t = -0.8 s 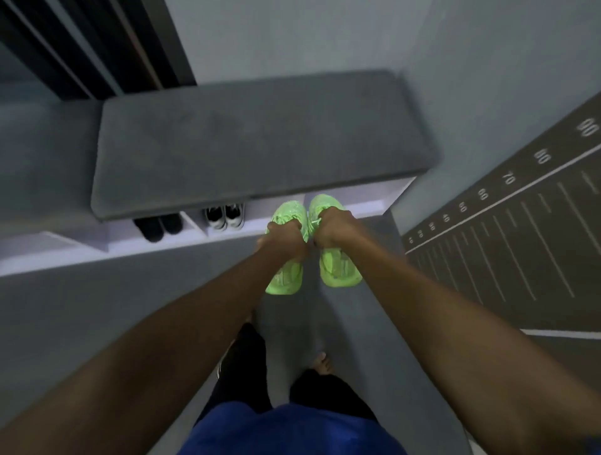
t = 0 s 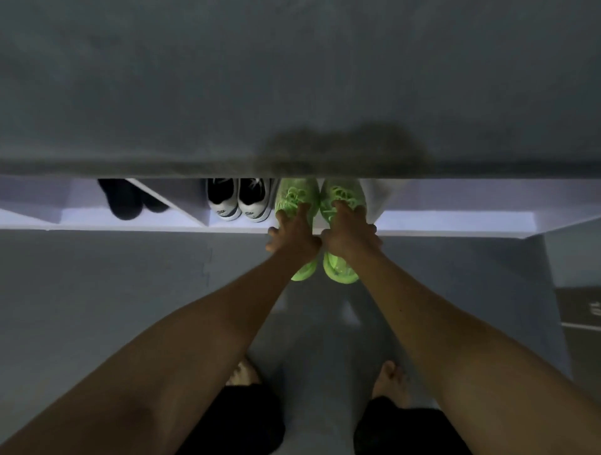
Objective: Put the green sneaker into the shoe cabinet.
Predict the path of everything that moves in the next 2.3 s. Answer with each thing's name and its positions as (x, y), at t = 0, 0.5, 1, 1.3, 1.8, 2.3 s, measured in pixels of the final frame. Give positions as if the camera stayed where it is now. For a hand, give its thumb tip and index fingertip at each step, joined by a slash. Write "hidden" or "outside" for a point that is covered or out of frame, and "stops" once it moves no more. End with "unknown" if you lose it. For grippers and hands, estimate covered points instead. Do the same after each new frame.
neon green sneaker: (297, 228) (299, 184) (300, 179) (300, 180) (300, 184) (297, 226)
neon green sneaker: (343, 229) (334, 186) (333, 179) (331, 180) (332, 184) (325, 228)
left hand: (316, 239)/(309, 207) (318, 186)/(307, 167) (316, 183)/(309, 166) (316, 183)/(307, 166) (315, 198)/(309, 163) (309, 237)/(306, 226)
right hand: (323, 234)/(334, 203) (316, 182)/(332, 165) (322, 175)/(330, 162) (313, 180)/(321, 168) (313, 190)/(325, 165) (312, 232)/(321, 229)

